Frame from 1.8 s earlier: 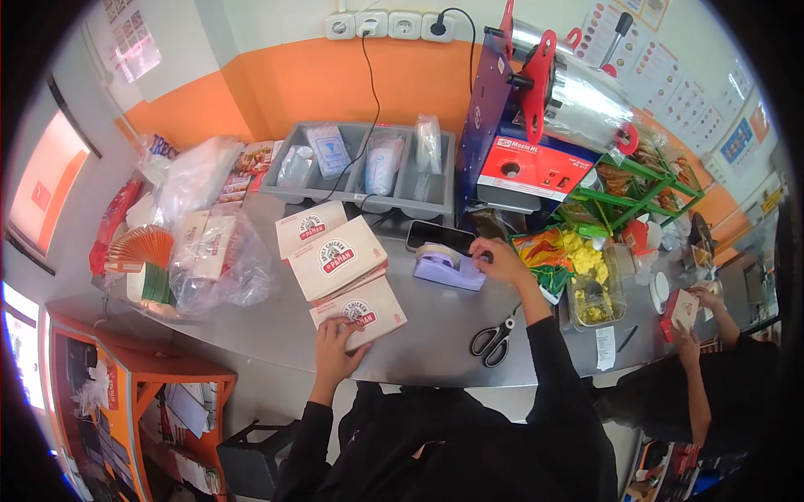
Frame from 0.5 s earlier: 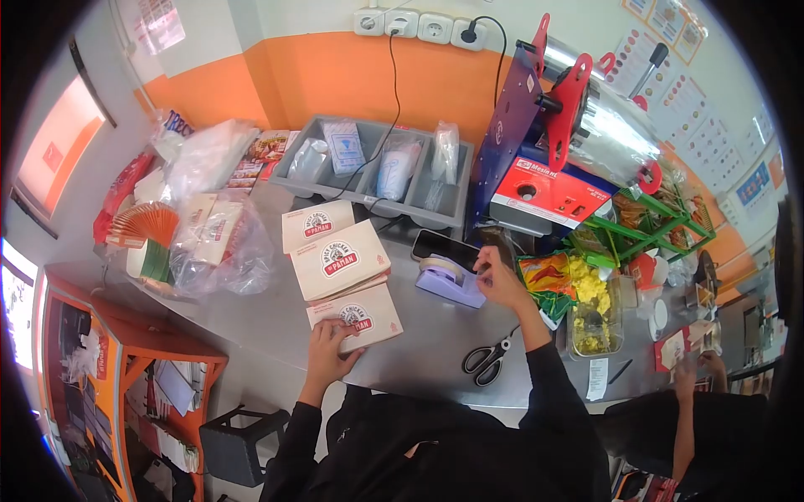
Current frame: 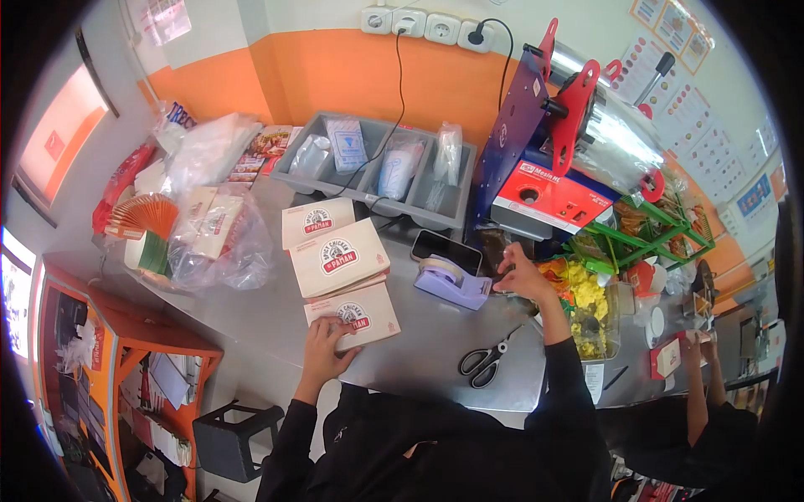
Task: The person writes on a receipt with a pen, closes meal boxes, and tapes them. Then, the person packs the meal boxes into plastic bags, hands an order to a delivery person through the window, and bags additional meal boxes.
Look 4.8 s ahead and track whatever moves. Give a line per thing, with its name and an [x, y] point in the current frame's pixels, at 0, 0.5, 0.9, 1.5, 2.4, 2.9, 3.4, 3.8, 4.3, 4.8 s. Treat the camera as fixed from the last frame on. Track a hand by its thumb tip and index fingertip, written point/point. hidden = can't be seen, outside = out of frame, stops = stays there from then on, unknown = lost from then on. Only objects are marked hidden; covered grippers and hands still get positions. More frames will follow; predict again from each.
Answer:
cream and red meal box: [353, 318] [353, 317] [351, 316] [348, 316] [388, 325] stops
cream and red meal box: [339, 257] [339, 257] [339, 257] [339, 257] [337, 254] [341, 255] [232, 291] [259, 312] [267, 308] [267, 308]
cream and red meal box: [352, 286] [352, 286] [352, 286] [352, 286] [352, 286] [352, 286] [352, 286] [352, 286] [338, 262] [340, 262]
left hand: [358, 349]/[351, 333] [357, 347]/[351, 333] [349, 349]/[346, 337] [353, 348]/[349, 337] [331, 289]/[331, 277] [332, 279]/[329, 229] [248, 320]/[209, 282] [277, 331]/[242, 311] [336, 302]/[334, 280] [335, 297]/[334, 278]
right hand: [494, 289]/[503, 257] [475, 306]/[493, 286] [356, 342]/[373, 331] [369, 309]/[384, 299] [347, 278]/[363, 272] [359, 287]/[365, 276] [364, 286]/[363, 279] [360, 296]/[361, 280] [356, 288]/[354, 285] [347, 287]/[343, 281]

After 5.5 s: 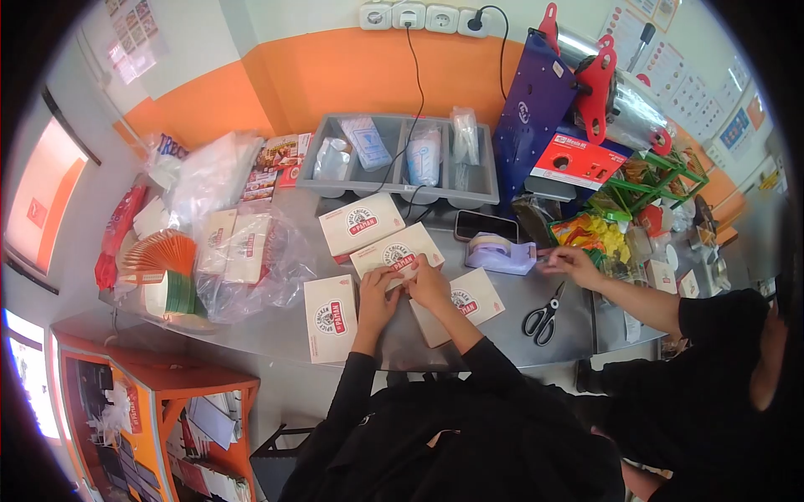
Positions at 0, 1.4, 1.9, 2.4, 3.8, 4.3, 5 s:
cream and red meal box: [397, 257] [410, 269] stops
white paper receipt: [633, 326] [633, 326] [633, 326] [633, 326] [632, 320] [597, 280] [473, 301]
left hand: [399, 290]/[400, 276] [391, 279]/[391, 262] [363, 242]/[358, 232] [366, 245]/[365, 231] [390, 261]/[386, 239] [503, 300]/[500, 291] [461, 299]/[465, 286]
right hand: [405, 282]/[416, 266] [551, 249]/[551, 248] [370, 232]/[372, 232] [374, 239]/[384, 237] [624, 327]/[634, 328] [585, 312]/[586, 308] [525, 252]/[523, 252]

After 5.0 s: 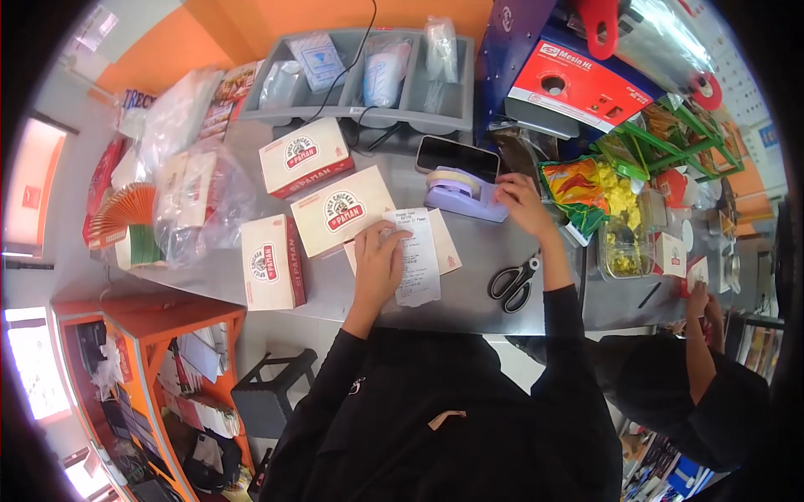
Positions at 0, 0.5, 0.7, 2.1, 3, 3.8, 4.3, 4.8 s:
cream and red meal box: [404, 246] [404, 246] [404, 246] [404, 246] [404, 246] [404, 246] [387, 269] [358, 260]
cream and red meal box: [271, 262] [271, 262] [271, 262] [271, 262] [271, 262] [271, 262] [271, 261] [277, 216]
white paper receipt: [413, 256] [413, 257] [413, 256] [394, 270] [398, 271] [407, 279] [398, 275] [366, 246]
left hand: [401, 250]/[406, 235] [390, 255]/[406, 236] [390, 254]/[405, 235] [388, 281]/[380, 250] [395, 290]/[387, 229] [400, 290]/[387, 229] [286, 297]/[238, 286] [191, 238]/[195, 218]
right hand: [498, 196]/[498, 196] [519, 208]/[517, 217] [522, 192]/[520, 194] [404, 232]/[422, 233] [410, 231]/[418, 230] [428, 258]/[463, 255] [404, 308]/[391, 264] [326, 295]/[340, 227]

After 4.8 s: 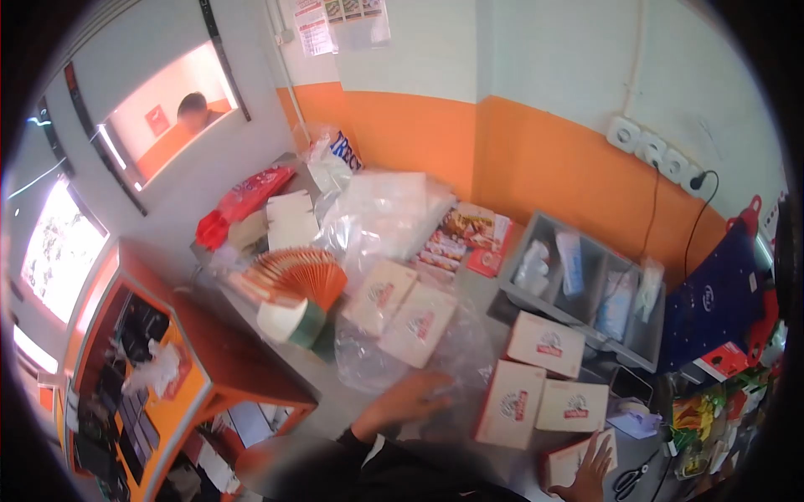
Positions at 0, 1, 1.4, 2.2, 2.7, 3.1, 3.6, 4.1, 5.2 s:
small clear plastic bag: hidden [335, 206] [288, 196] [314, 213] [309, 211] [302, 214] stops
large clear plastic bag: hidden hidden hidden hidden [381, 211] [383, 209] [373, 196] [445, 224] [469, 252]
left hand: [447, 398]/[448, 374] [293, 165]/[295, 167] [238, 164]/[241, 163] [321, 236]/[322, 205] [304, 224]/[306, 196] [349, 239]/[356, 228] [350, 241]/[362, 223] [341, 217]/[351, 208] [377, 296]/[388, 272]
right hand: [549, 482]/[585, 437] [338, 228]/[351, 223] [342, 260]/[359, 243] [316, 227]/[319, 224] [364, 239]/[368, 236] [363, 237]/[366, 238] [351, 208]/[354, 210] [496, 194]/[492, 197] [400, 354]/[447, 331]

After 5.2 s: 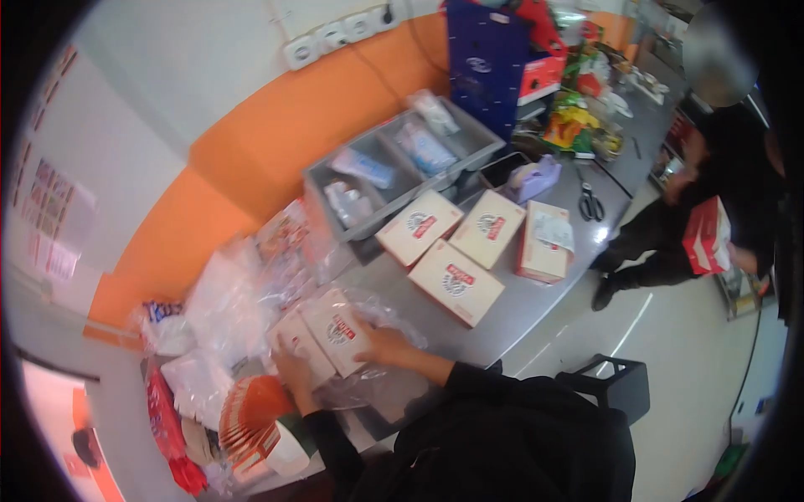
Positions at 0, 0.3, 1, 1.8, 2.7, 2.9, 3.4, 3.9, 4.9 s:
clear plastic bag of meal boxes: [334, 344] [375, 348] [421, 360] [375, 360] [347, 385] [358, 374] [381, 382] [375, 375] [380, 352]
stack of meal boxes with receipt: [707, 237] [707, 237] [707, 237] [707, 237] [707, 237] [707, 237] [707, 237] [391, 306] [349, 363]
left hand: [297, 356]/[279, 336] [323, 375]/[315, 343] [308, 388]/[285, 361] [351, 400]/[320, 351] [308, 400]/[299, 371] [318, 376]/[310, 350] [322, 337]/[308, 319] [335, 360]/[330, 327] [354, 359]/[332, 353]
right hand: [358, 362]/[356, 310] [409, 364]/[398, 310] [436, 404]/[423, 382] [437, 414]/[429, 396] [360, 393]/[338, 415] [364, 383]/[342, 407] [377, 355]/[339, 369] [379, 355]/[369, 318] [365, 388]/[368, 376]

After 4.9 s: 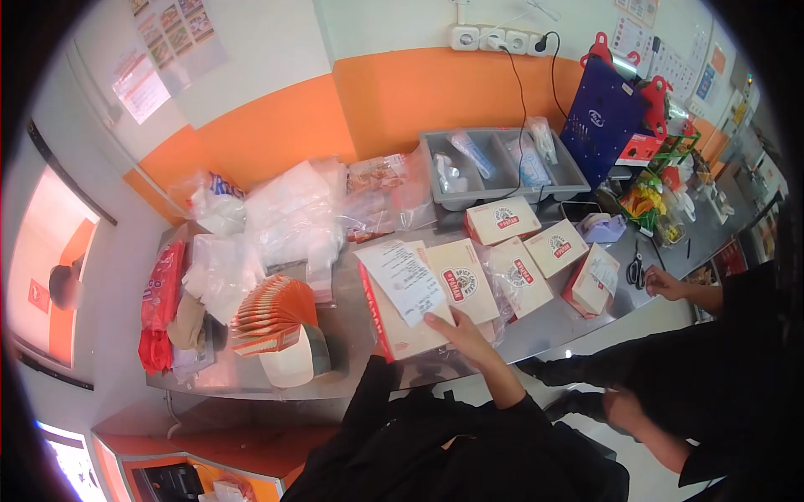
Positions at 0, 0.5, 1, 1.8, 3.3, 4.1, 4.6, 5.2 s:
clear plastic bag of meal boxes: [450, 294] [450, 294] [450, 294] [439, 304] [442, 311] [437, 307] [434, 295] [436, 297]
stack of meal boxes with receipt: [404, 300] [396, 319] [403, 317] [402, 308] [409, 303] stops
left hand: [400, 305]/[383, 291] [374, 311]/[373, 297] [371, 294]/[373, 277] [397, 365]/[371, 310] [393, 356]/[387, 324] [368, 286]/[369, 271] [356, 265]/[360, 250] [363, 295]/[357, 279]
right hand: [429, 315]/[426, 312] [418, 330]/[418, 321] [424, 336]/[425, 325] [425, 351]/[444, 351] [491, 312]/[498, 302] [484, 260]/[504, 255] [492, 230]/[495, 238] [513, 282]/[519, 272]

